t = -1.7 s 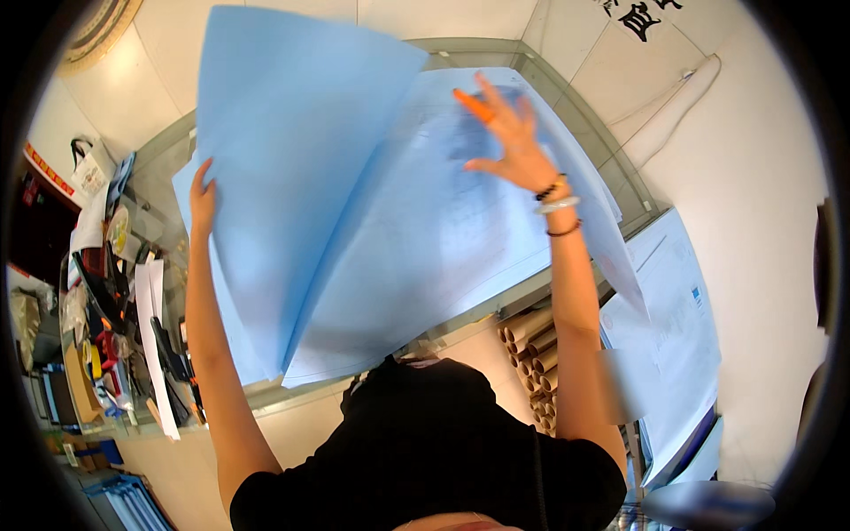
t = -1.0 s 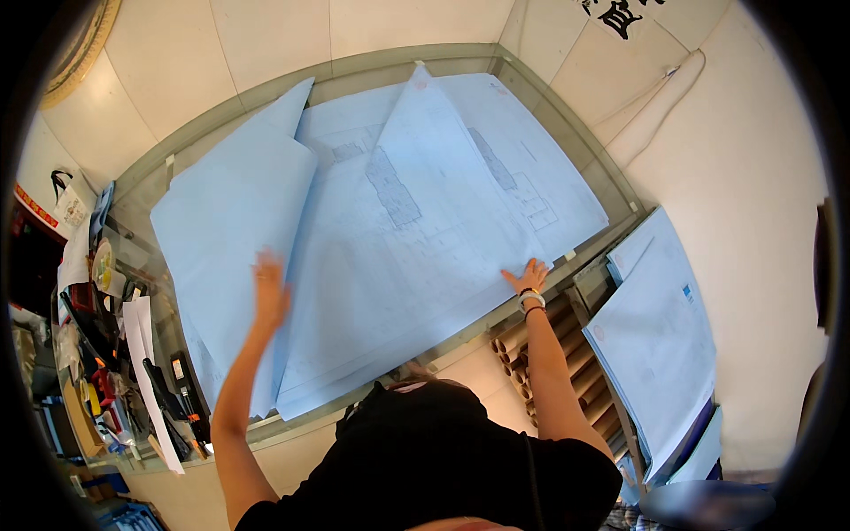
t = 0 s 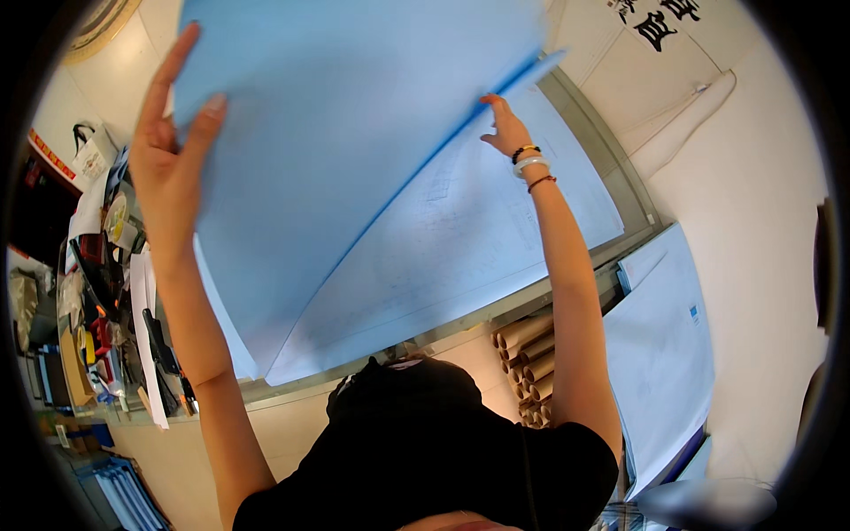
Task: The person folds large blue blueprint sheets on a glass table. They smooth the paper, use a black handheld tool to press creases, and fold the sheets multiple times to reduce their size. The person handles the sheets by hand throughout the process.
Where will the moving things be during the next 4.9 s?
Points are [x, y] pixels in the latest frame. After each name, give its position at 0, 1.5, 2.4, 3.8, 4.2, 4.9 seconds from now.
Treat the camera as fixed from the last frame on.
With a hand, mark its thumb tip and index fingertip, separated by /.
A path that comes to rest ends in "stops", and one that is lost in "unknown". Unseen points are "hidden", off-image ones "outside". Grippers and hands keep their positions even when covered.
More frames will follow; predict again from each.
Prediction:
blue blueprint sheets: [332, 146] [419, 234] [277, 180] [236, 213] stops
blue blueprint sheets: hidden [552, 349] [400, 209] [341, 168] [298, 160] [398, 205]
left hand: [220, 100]/[196, 43] [430, 323]/[458, 309] [185, 206]/[184, 186] [347, 78]/[349, 50] [158, 83]/[151, 55] [414, 300]/[419, 260]
right hand: [483, 137]/[485, 104] [662, 404]/[708, 382] [504, 157]/[525, 112] [524, 109]/[543, 86] [498, 142]/[500, 125] [668, 342]/[692, 295]

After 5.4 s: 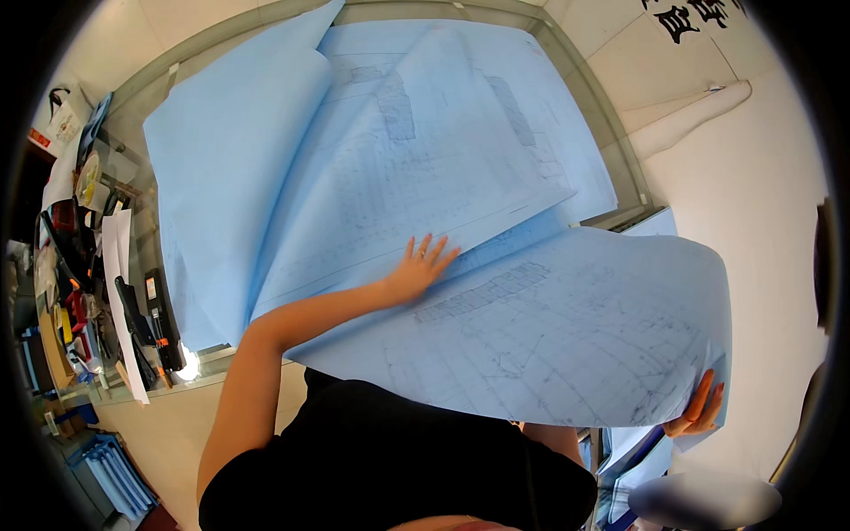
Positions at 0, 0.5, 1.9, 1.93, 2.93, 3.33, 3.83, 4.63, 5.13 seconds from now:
blue blueprint sheets: [418, 179] [362, 100] [235, 167] [235, 167] [235, 167] [235, 167] [235, 167] [235, 167] hidden
blue blueprint sheets: [545, 332] [532, 232] [411, 188] [410, 189] [451, 96] [356, 88] [386, 81] [410, 175] [263, 115]
blue blueprint sheets: hidden hidden hidden hidden hidden hidden [481, 152] [571, 307] [430, 195]
left hand: [424, 268]/[450, 248] [304, 139]/[314, 140] [415, 279]/[426, 250] [416, 281]/[427, 252] [442, 92]/[440, 95] [152, 32]/[177, 14] [324, 101]/[342, 44] [419, 265]/[425, 248] [167, 153]/[170, 148]
right hand: [654, 414]/[707, 399] [649, 163]/[668, 146] [506, 224]/[532, 217] [505, 224]/[531, 216] [626, 104]/[654, 96] [496, 101]/[505, 59] [592, 141]/[593, 121] [692, 328]/[723, 301] [523, 150]/[546, 107]

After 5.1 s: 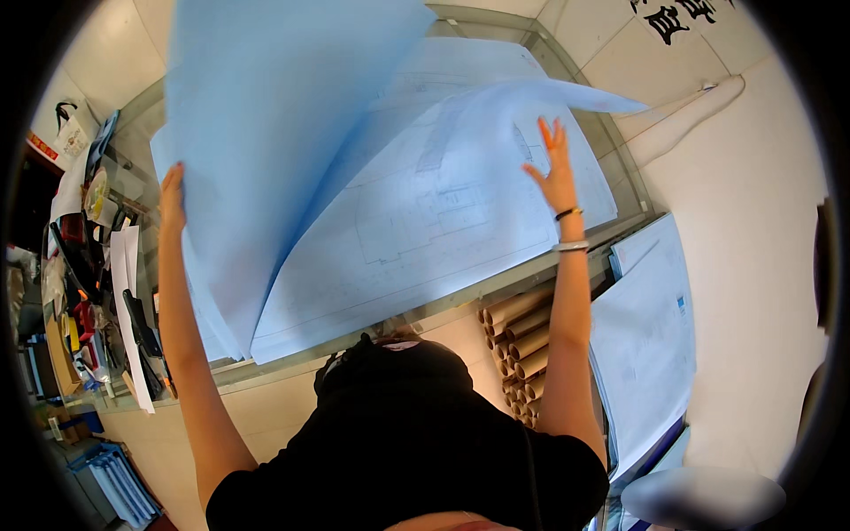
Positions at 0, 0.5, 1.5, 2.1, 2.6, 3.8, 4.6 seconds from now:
blue blueprint sheets: [272, 133] [243, 174] [222, 183] [222, 183] [222, 183] hidden hidden
blue blueprint sheets: [432, 212] [412, 210] [425, 116] [324, 110] [409, 199] [243, 145] [250, 168]
blue blueprint sheets: hidden hidden hidden [491, 110] [543, 308] [440, 195] [416, 208]
left hand: [179, 166]/[182, 161] [191, 188]/[172, 173] [450, 64]/[449, 58] [199, 25]/outside [427, 240]/[419, 201] [155, 165]/[157, 169] [398, 232]/[406, 199]
right hand: [523, 167]/[544, 123] [514, 244]/[544, 239] [578, 76]/[619, 48] [527, 123]/[520, 107] [679, 295]/[730, 266] [535, 164]/[570, 133] [515, 245]/[533, 239]

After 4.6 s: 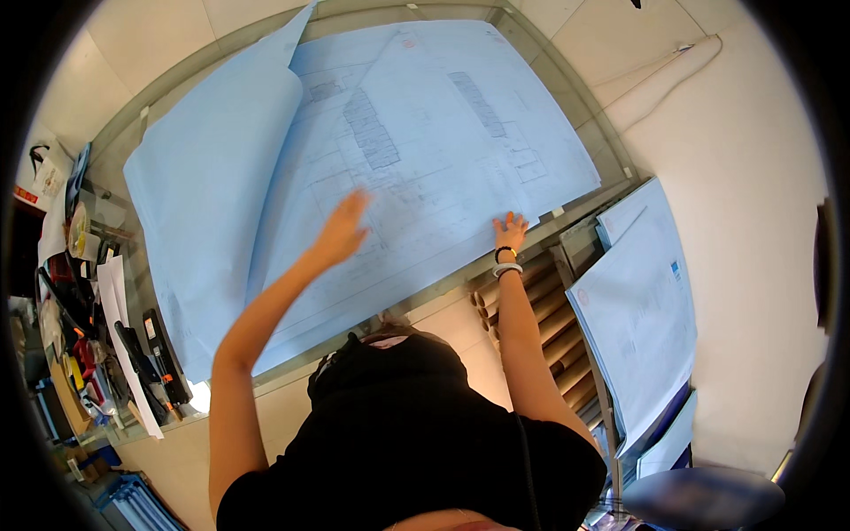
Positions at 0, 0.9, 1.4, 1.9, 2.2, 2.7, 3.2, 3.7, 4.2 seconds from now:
blue blueprint sheets: [385, 199] [408, 118] [227, 169] [334, 122] [405, 168] [391, 213] [384, 209] [375, 198] [379, 198]
blue blueprint sheets: hidden hidden hidden [508, 152] [527, 275] [523, 305] [515, 305] [522, 307] [521, 320]
left hand: [366, 229]/[369, 193] [388, 116]/[383, 93] unknown
right hand: [492, 222]/[510, 214] [540, 72]/[577, 48] [452, 68]/[452, 44] [591, 131]/[599, 123] [650, 289]/[682, 264] [635, 330]/[699, 299] [669, 310]/[708, 274] [664, 328]/[710, 303] [666, 357]/[715, 340]

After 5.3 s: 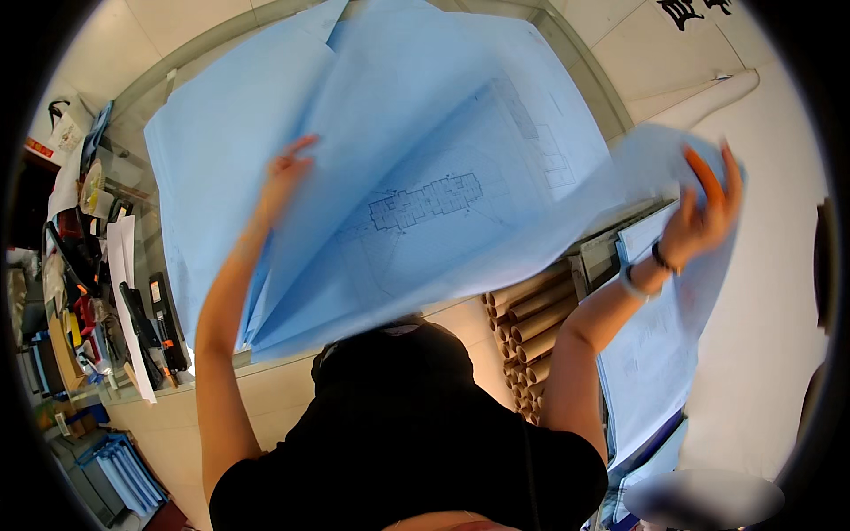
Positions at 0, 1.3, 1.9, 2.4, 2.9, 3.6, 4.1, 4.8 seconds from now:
blue blueprint sheets: [365, 119] [222, 183] stops
blue blueprint sheets: [545, 239] [404, 191] [404, 195] [393, 93] [260, 119] [364, 81] [403, 172] [372, 118]
blue blueprint sheets: hidden hidden hidden hidden hidden [535, 200] [546, 333] [537, 219]
left hand: [311, 163]/[316, 140] [359, 239]/[373, 208] [433, 272]/[438, 233] [423, 79]/[423, 49] unknown
right hand: [689, 179]/[695, 149] [506, 218]/[532, 210] [515, 191]/[538, 175] [559, 74]/[612, 53] [492, 75]/[482, 40] [653, 182]/[661, 166] [690, 364]/[709, 357] [658, 159]/[669, 143]

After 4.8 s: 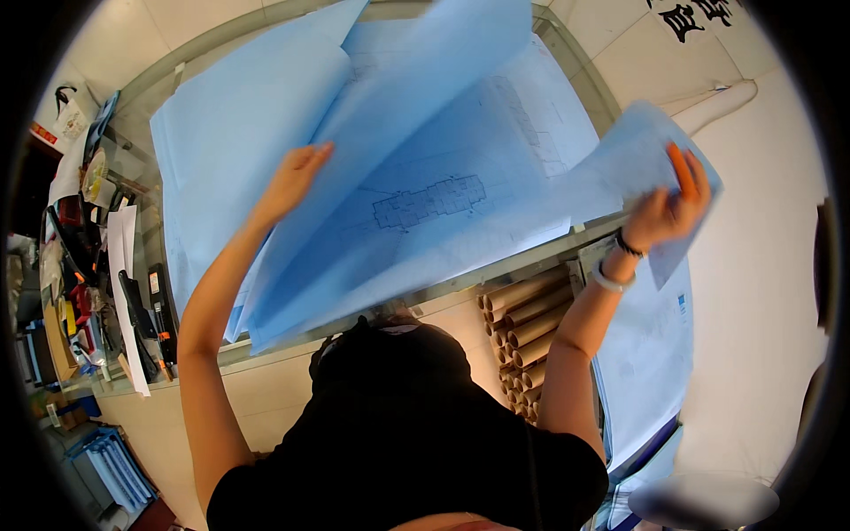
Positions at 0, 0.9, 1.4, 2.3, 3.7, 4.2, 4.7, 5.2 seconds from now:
blue blueprint sheets: [226, 146] [226, 146] [226, 146] [226, 146] [227, 157] [235, 139] [248, 119] [475, 103]
blue blueprint sheets: [385, 119] [348, 104] [377, 170] [417, 193] [395, 185] stops
blue blueprint sheets: [545, 219] [459, 193] [475, 189] hidden hidden hidden hidden hidden
left hand: [328, 147]/[317, 172] [390, 249]/[421, 216] [421, 293]/[412, 275] [306, 278]/[284, 247] [198, 256]/[185, 259] [177, 216]/[178, 229] [191, 194]/[182, 217] [320, 289]/[324, 275]
right hand: [660, 165]/[671, 151] [504, 242]/[522, 225] [534, 231]/[550, 219] [547, 245]/[544, 241] [543, 231]/[561, 225] [516, 274]/[534, 264] [507, 272]/[527, 263] [517, 270]/[525, 259]

